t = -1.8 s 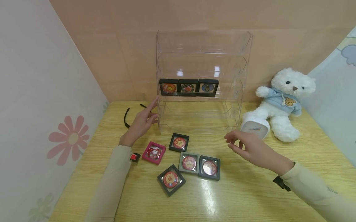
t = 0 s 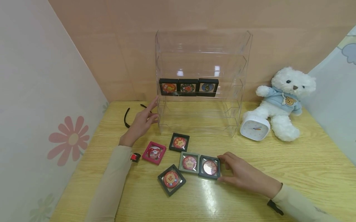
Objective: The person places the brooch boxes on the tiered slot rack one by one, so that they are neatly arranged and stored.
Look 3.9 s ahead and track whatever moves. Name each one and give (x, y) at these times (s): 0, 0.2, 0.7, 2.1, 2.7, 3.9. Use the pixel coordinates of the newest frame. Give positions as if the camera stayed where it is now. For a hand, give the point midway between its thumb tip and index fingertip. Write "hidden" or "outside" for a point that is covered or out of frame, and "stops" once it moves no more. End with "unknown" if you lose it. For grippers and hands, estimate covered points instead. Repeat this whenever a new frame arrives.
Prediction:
black brooch box with red badge: (210, 167) (209, 167) (211, 167) (214, 165) (215, 163) (239, 104)
right hand: (221, 171) (219, 171) (222, 171) (227, 163) (229, 161) (259, 101)

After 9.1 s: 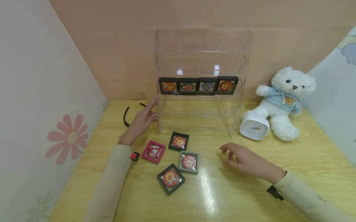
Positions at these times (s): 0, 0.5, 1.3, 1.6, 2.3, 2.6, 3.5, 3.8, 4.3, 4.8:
right hand: (227, 157) (220, 164) (203, 165) (200, 164) (197, 164) (198, 165) (201, 164) (201, 165) (201, 165) (204, 157)

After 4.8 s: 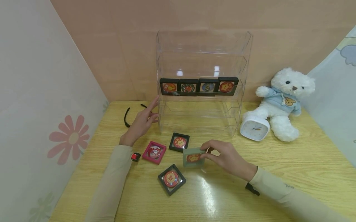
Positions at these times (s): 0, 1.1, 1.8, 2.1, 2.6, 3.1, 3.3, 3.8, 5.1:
pale green brooch box: (194, 157) (191, 132) (187, 117) (186, 112) (183, 105) (181, 100) (179, 100) (173, 106) (170, 106)
right hand: (204, 157) (203, 132) (198, 116) (196, 111) (193, 103) (191, 98) (188, 98) (181, 104) (189, 100)

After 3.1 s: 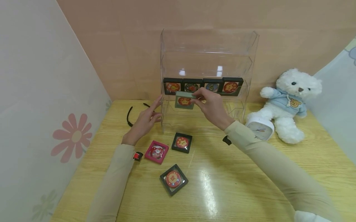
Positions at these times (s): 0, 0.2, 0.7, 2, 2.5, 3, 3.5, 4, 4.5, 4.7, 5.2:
pale green brooch box: (185, 101) (183, 100) (176, 105) (173, 106) stops
right hand: (194, 98) (191, 98) (184, 104) (193, 100) (199, 128) (205, 146) (197, 146) (191, 144) stops

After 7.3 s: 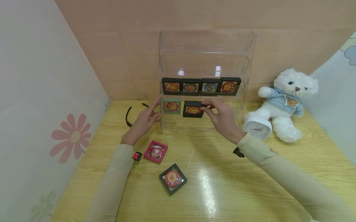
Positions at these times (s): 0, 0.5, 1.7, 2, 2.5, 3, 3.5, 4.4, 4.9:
right hand: (205, 106) (203, 100) (199, 103) (198, 103) (206, 100) (203, 129) (200, 165) (185, 176) (180, 178)

